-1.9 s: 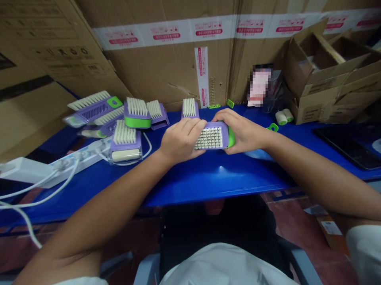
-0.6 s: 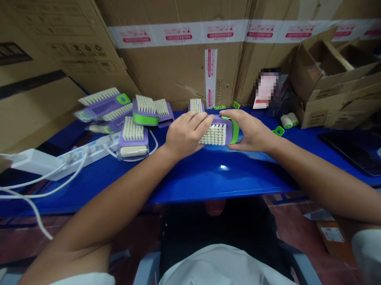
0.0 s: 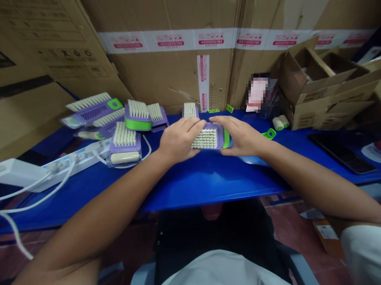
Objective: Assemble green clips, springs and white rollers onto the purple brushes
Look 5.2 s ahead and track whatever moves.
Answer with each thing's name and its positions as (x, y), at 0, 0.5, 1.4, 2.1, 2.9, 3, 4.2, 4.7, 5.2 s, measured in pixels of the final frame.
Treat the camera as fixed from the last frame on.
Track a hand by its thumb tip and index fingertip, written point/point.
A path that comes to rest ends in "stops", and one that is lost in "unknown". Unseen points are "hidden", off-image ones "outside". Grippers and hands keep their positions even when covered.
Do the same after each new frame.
purple brush with white bristles: (206, 137) (204, 138) (201, 145) (201, 146) (201, 148) (200, 151) (207, 159) (203, 150) (202, 144)
green U-shaped clip: (226, 138) (228, 132) (225, 135) (220, 145) (214, 156) (216, 155) (212, 136) hidden hidden
spring with small green plate: (214, 109) (214, 109) (214, 109) (214, 109) (214, 109) (214, 109) (214, 109) (214, 109) (205, 111)
left hand: (198, 143)/(205, 123) (206, 155)/(205, 125) (210, 158)/(210, 136) (212, 158)/(210, 137) (202, 155)/(205, 131) (203, 153)/(204, 125) (195, 163)/(218, 144) (196, 164)/(205, 134) (198, 156)/(201, 133)
right hand: (220, 150)/(207, 123) (216, 150)/(209, 124) (211, 153)/(207, 131) (211, 135)/(206, 130) (264, 105)/(256, 102) (266, 111)/(257, 108) (227, 113)/(224, 108) (211, 117)/(211, 108) (199, 117)/(201, 111)

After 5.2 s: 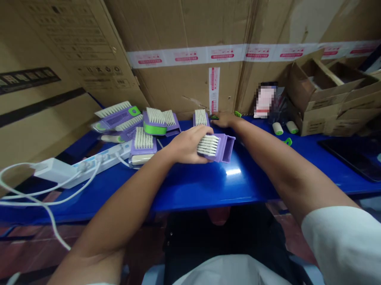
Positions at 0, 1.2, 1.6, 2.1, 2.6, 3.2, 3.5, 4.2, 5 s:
purple brush with white bristles: (213, 147) (219, 144) (222, 147) (212, 132) (209, 131) (209, 129) (206, 129) (210, 127) (213, 132)
spring with small green plate: (215, 117) (267, 133) (261, 136) (241, 127) (238, 127) hidden hidden (233, 125) (236, 131)
left hand: (209, 159)/(212, 137) (226, 160)/(215, 137) (230, 163)/(220, 141) (214, 146)/(206, 121) (208, 140)/(203, 120) (209, 140)/(202, 120) (209, 140)/(202, 119) (212, 143)/(203, 116) (213, 146)/(209, 122)
right hand: (208, 122)/(210, 117) (247, 137)/(233, 135) (241, 136)/(220, 136) (226, 125)/(225, 113) (221, 136)/(222, 129) (219, 136)/(220, 121) (217, 145)/(215, 138) (277, 138)/(268, 135) (269, 128)/(267, 124)

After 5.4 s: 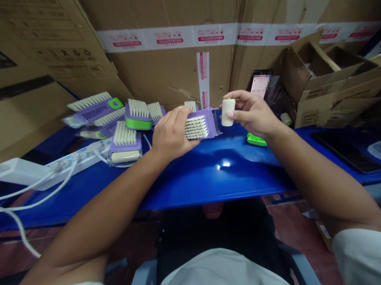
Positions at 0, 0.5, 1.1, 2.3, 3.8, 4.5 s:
purple brush with white bristles: (199, 126) (195, 122) (197, 124) (197, 126) (199, 128) (204, 135)
white roller: (227, 112) (219, 117) (218, 119) (218, 122) (220, 124) (223, 131)
clear plastic cap: hidden hidden hidden hidden (253, 100) (226, 131)
left hand: (195, 135)/(192, 113) (191, 131)/(188, 108) (193, 130)/(190, 109) (195, 133)/(193, 111) (198, 142)/(194, 115) (205, 149)/(199, 123)
right hand: (224, 118)/(223, 101) (216, 126)/(220, 105) (212, 128)/(220, 110) (213, 129)/(211, 113) (245, 116)/(245, 88) (217, 153)/(209, 122)

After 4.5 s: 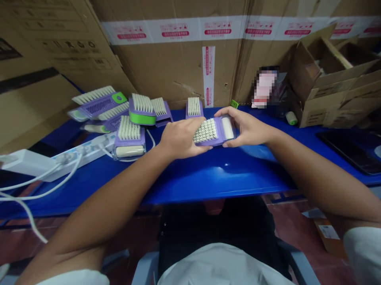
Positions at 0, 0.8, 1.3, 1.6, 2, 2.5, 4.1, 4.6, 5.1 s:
purple brush with white bristles: (208, 131) (179, 122) (196, 127) stops
purple brush with white bristles: (161, 110) (161, 110) (161, 110) (160, 106) (165, 110) (173, 83) (221, 145) (215, 143) (216, 145)
green U-shaped clip: (264, 138) (264, 138) (264, 138) (264, 138) (264, 138) (264, 138) (264, 138) (264, 138) (259, 129)
spring with small green plate: (234, 104) (234, 104) (234, 104) (234, 104) (234, 104) (234, 104) (234, 104) (232, 104) (233, 115)
white roller: (227, 128) (186, 135) (200, 140) stops
clear plastic cap: (231, 128) (188, 139) (201, 143) (201, 143) (201, 143) (201, 143) hidden hidden hidden
left hand: (208, 146)/(203, 120) (174, 121)/(187, 113) (177, 120)/(188, 113) (174, 127)/(174, 109) (181, 123)/(173, 112) (193, 128)/(188, 101) (206, 163)/(210, 131) (200, 157)/(208, 130) (206, 162)/(209, 129)
right hand: (221, 150)/(213, 119) (230, 108)/(230, 107) (225, 122)/(224, 121) (229, 113)/(230, 114) (259, 90)/(253, 99) (265, 102)/(261, 94) (260, 113)/(261, 103) (230, 113)/(228, 111) unknown

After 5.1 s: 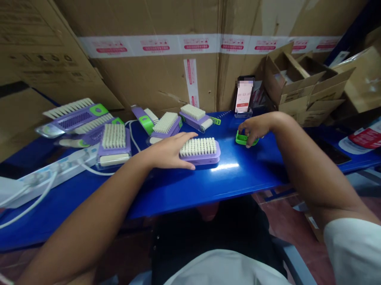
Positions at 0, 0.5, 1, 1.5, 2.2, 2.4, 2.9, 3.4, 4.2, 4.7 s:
purple brush with white bristles: (198, 150) (194, 132) (191, 129) (195, 131) (197, 131) (198, 119) (188, 128) (189, 133) (186, 129) (196, 135)
green U-shaped clip: (240, 132) (234, 123) (223, 126) (220, 128) (214, 141) (218, 132) hidden hidden hidden hidden
spring with small green plate: (217, 120) hidden hidden hidden hidden hidden (217, 121) (234, 103) (228, 100) (208, 128)
left hand: (195, 167)/(196, 135) (193, 149)/(185, 115) (190, 143)/(180, 114) (193, 145)/(181, 111) (195, 147)/(184, 112) (190, 143)/(174, 103) (192, 149)/(182, 110) (191, 145)/(189, 117) (185, 139)/(185, 112) (193, 146)/(198, 122)

